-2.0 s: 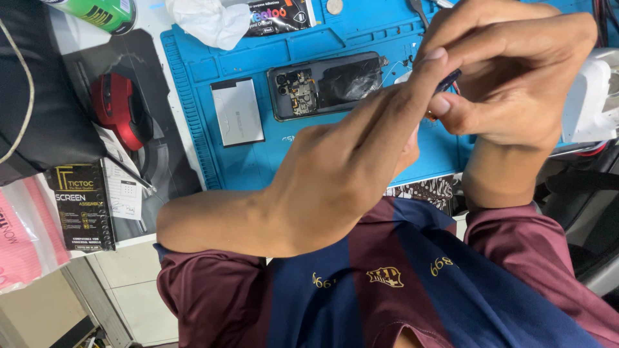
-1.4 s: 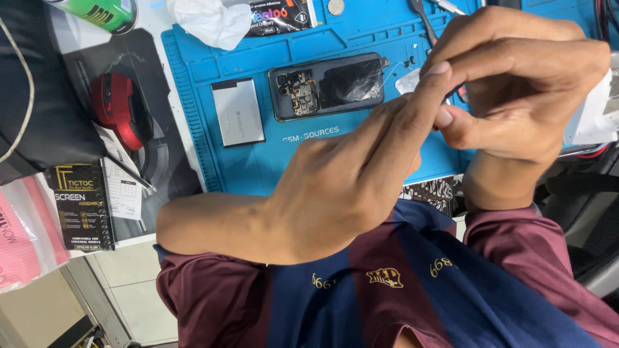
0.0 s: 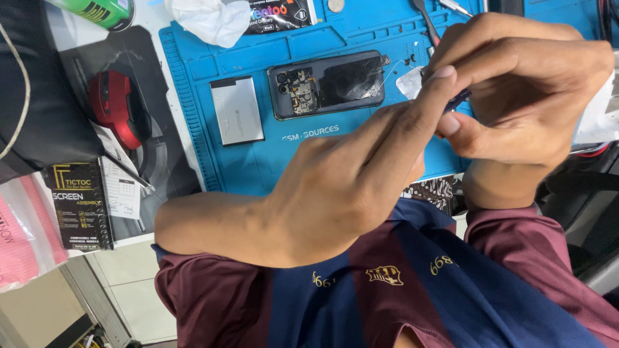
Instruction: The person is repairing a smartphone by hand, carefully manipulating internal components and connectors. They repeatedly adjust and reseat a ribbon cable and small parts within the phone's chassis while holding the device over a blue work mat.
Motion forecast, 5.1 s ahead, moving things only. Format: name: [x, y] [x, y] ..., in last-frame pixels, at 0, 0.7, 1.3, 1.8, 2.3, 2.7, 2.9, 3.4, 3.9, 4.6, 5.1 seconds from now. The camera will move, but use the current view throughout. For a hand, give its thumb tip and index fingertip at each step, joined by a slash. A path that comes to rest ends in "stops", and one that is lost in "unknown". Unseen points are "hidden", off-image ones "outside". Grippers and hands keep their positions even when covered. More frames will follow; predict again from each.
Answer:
open phone chassis with orange ribbon cables: [455, 100] [434, 115] [421, 154] [424, 155] [429, 158] [450, 178] [420, 136] [400, 183] [392, 160] [393, 176] [385, 173]
left hand: [398, 150]/[429, 83] [412, 149]/[439, 67] [422, 133]/[451, 47] [401, 124]/[433, 50] [400, 108]/[442, 56] [386, 138]/[427, 110] [363, 143]/[421, 120] [400, 139]/[412, 71] [399, 88]/[408, 75] [412, 104]/[419, 89] [410, 134]/[429, 100]
right hand: [436, 109]/[446, 72] [448, 106]/[450, 67] [486, 110]/[489, 64] [507, 108]/[501, 68] [499, 108]/[502, 62] [506, 128]/[504, 87] [500, 136]/[498, 100] [451, 96]/[456, 80] [445, 81]/[458, 66] [431, 129]/[448, 92] [443, 113]/[466, 98]

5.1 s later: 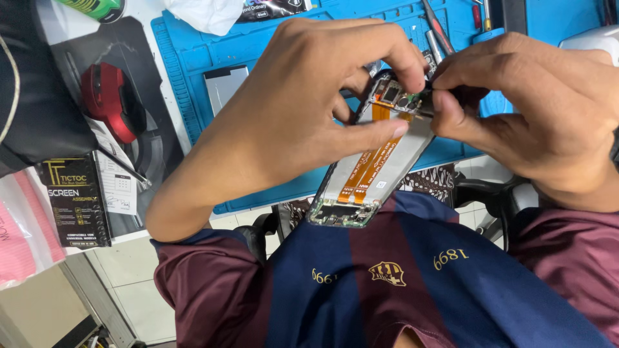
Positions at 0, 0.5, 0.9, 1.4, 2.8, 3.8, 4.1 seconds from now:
open phone chassis with orange ribbon cables: [375, 159] [378, 160] [378, 160] [400, 148] [415, 148] [422, 157] [424, 156]
left hand: [397, 117]/[413, 79] [407, 139]/[410, 94] [423, 113]/[417, 96] [437, 71]/[426, 60] [444, 89]/[438, 83] [455, 106]/[449, 100] [454, 103]/[452, 92]
right hand: [432, 94]/[454, 77] [431, 104]/[453, 88] [430, 106]/[449, 88] [440, 93]/[458, 65] [444, 95]/[470, 66] [449, 111]/[471, 85] [450, 103]/[467, 77]

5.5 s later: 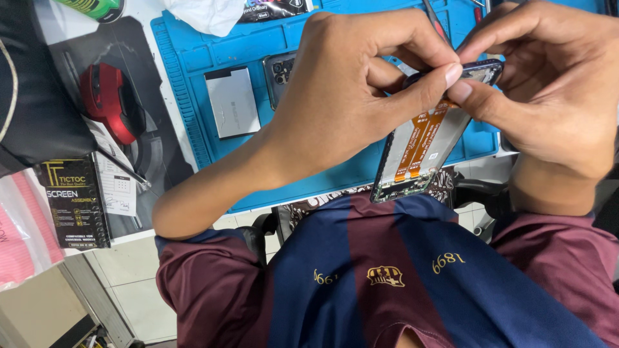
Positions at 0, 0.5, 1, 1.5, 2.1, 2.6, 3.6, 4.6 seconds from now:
left hand: [451, 72]/[447, 66] [452, 72]/[449, 65] [455, 72]/[448, 67] [456, 79]/[452, 73] [456, 83]/[452, 74] [457, 81]/[453, 72] [461, 82]/[453, 73] [468, 89]/[466, 82]
right hand: [451, 78]/[471, 57] [452, 80]/[470, 60] [451, 84]/[474, 60] [453, 82]/[472, 60] [455, 86]/[474, 58] [457, 93]/[478, 65] [452, 92]/[483, 66] [469, 93]/[487, 71]

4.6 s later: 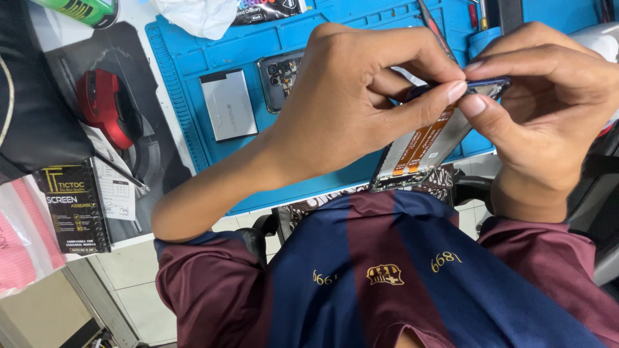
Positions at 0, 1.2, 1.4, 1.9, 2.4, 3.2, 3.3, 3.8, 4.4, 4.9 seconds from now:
open phone chassis with orange ribbon cables: [427, 136] [423, 139] [426, 140] [487, 64] [453, 73] [475, 76] [478, 76] [481, 68] [474, 66] [475, 58]
left hand: [458, 90]/[455, 84] [449, 79]/[446, 69] [454, 88]/[450, 75] [439, 53]/[430, 25] [394, 76]/[403, 41] [404, 92]/[410, 63] [403, 94]/[409, 62] [396, 92]/[411, 71] [387, 96]/[403, 82] [396, 104]/[403, 78]
right hand: [461, 94]/[479, 73] [445, 94]/[459, 70] [448, 96]/[462, 78] [452, 69]/[463, 69] [406, 84]/[419, 70] [412, 103]/[426, 83] [413, 103]/[427, 83] [422, 100]/[430, 89] [423, 105]/[431, 95] [420, 106]/[432, 94]

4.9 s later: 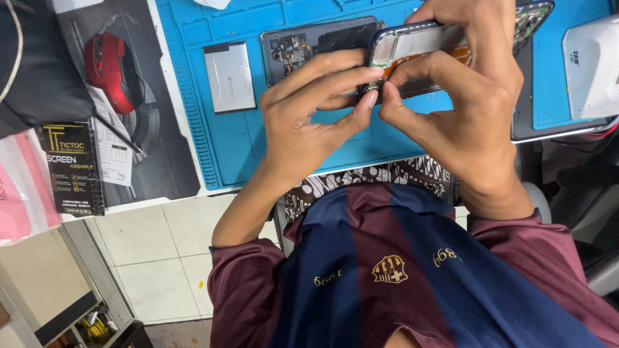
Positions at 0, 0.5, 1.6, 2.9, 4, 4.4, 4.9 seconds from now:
open phone chassis with orange ribbon cables: [447, 48] [445, 49] [437, 53] [432, 61] [429, 42] stops
left hand: [371, 93]/[375, 65] [370, 87]/[371, 64] [365, 81]/[362, 51] [358, 82]/[359, 57] [361, 80]/[353, 58] stops
right hand: [395, 96]/[405, 84] [397, 95]/[405, 83] [390, 79]/[397, 71] [390, 83]/[394, 61] [370, 89]/[377, 73] [373, 81]/[384, 74] [373, 81]/[387, 74]

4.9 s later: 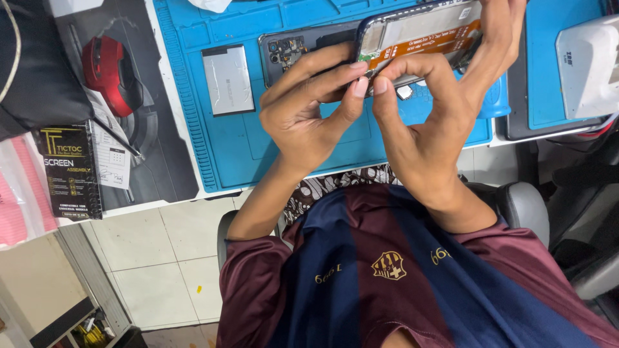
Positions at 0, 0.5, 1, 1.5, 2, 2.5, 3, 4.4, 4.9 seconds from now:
open phone chassis with orange ribbon cables: [432, 43] [435, 44] [440, 49] [448, 52] [447, 51] [448, 52] [452, 54] [455, 55] [457, 57]
left hand: [365, 82]/[358, 61] [366, 83]/[357, 63] [368, 87]/[354, 71] [368, 93]/[358, 76] [368, 92]/[356, 76] [370, 92]/[356, 77] [369, 92]/[354, 79] [372, 97]/[362, 85] [374, 101]/[361, 88]
right hand: [375, 82]/[389, 74] [374, 83]/[387, 78] [376, 91]/[387, 87] [376, 93]/[389, 93] [375, 93]/[388, 91] [379, 97]/[387, 89] [382, 110]/[389, 94] [390, 116]/[396, 105] [389, 121]/[398, 107]

